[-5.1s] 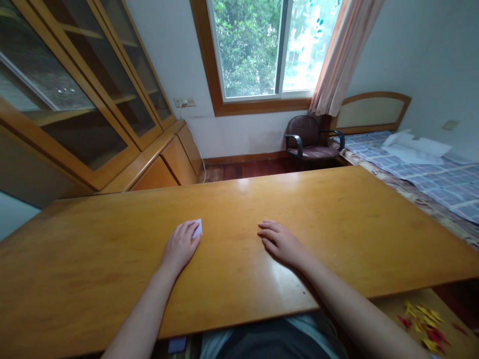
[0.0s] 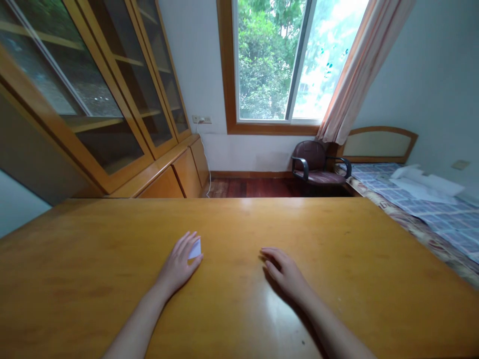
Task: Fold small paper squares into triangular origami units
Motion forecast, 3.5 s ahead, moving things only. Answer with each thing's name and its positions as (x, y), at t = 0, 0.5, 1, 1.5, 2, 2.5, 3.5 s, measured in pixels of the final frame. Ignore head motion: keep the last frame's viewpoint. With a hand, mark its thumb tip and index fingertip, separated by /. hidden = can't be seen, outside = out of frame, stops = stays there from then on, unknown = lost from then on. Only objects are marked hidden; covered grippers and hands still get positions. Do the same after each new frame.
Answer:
right hand: (268, 262)/(262, 254) (274, 252)/(271, 242) (272, 254)/(268, 248) (272, 258)/(267, 258) (274, 257)/(268, 256) (274, 258)/(267, 255) (269, 257)/(263, 255)

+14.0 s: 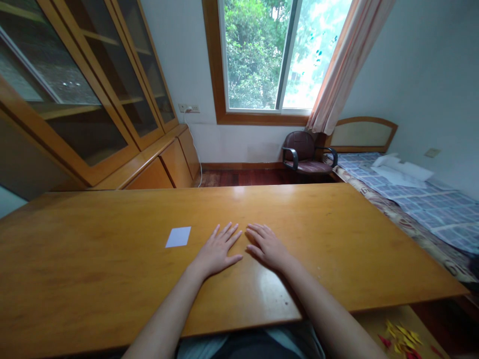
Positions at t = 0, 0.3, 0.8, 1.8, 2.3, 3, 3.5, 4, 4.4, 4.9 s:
small lavender paper square: (178, 236) (178, 236) (178, 236) (178, 236) (178, 236) (178, 236) (179, 236) (180, 236) (190, 236) (231, 231)
right hand: (248, 248)/(246, 232) (265, 229)/(261, 231) (247, 253)/(245, 232) unknown

